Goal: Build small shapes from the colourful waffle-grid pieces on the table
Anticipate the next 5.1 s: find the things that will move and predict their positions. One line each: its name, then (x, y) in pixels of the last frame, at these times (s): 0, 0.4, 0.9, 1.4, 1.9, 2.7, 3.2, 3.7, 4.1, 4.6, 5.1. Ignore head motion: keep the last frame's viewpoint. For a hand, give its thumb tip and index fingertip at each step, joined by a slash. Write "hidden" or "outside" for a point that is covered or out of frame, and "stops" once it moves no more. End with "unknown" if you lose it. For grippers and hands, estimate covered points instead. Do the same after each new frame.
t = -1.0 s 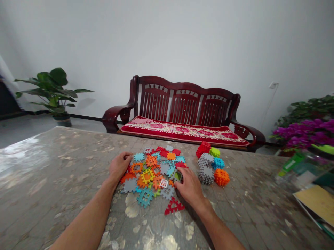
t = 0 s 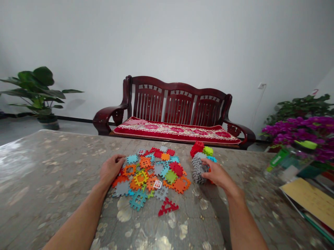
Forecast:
grey solid square waffle piece: (159, 168) (159, 168) (158, 169) (160, 167) (168, 169) (173, 161) (203, 154) (201, 157) stops
right hand: (204, 174)/(200, 160) (189, 171)/(184, 163) (164, 176)/(158, 167) (162, 167)/(159, 167) (173, 165)/(170, 161) (174, 165)/(173, 155) (203, 156)/(204, 146) (204, 162)/(202, 149) (206, 161)/(201, 149) (206, 162)/(198, 149) (207, 162)/(197, 150)

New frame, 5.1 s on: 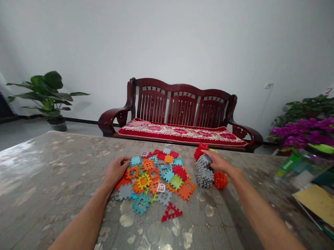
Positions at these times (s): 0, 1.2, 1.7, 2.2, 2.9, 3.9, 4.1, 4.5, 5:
right hand: (213, 165)/(201, 152) (208, 167)/(198, 153) (209, 167)/(199, 154) (208, 167)/(201, 155) (205, 165)/(200, 153) (207, 167)/(198, 155) (204, 166)/(199, 154) (204, 165)/(200, 153) (172, 176)/(169, 167)

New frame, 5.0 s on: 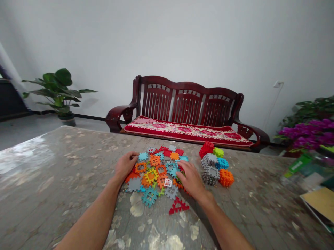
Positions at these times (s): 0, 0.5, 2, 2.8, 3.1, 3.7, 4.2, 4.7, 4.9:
small solid orange waffle piece: (174, 156) (174, 156) (174, 156) (174, 155) (174, 156) (176, 152) (230, 169) (228, 173) (228, 174)
left hand: (137, 157)/(138, 156) (142, 159)/(143, 159) (128, 160)/(134, 156) (133, 160)/(138, 158) stops
right hand: (178, 172)/(175, 164) (174, 176)/(173, 169) (175, 176)/(173, 169) (176, 159)/(176, 154) (175, 160)/(175, 155) (178, 157)/(179, 150) (228, 173)/(230, 165) (230, 178)/(228, 167) (230, 173)/(231, 166)

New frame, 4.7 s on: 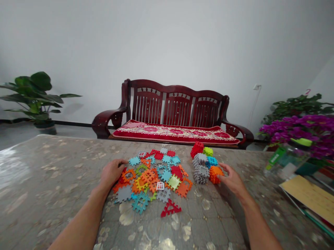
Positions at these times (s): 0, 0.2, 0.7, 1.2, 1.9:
left hand: (122, 165)/(126, 163) (122, 165)/(126, 163) (126, 166)/(129, 164) (135, 169)/(133, 163) (139, 165)/(136, 169)
right hand: (219, 175)/(217, 165) (219, 171)/(219, 164) (178, 181)/(175, 173) (174, 184)/(172, 174) (172, 186)/(172, 173)

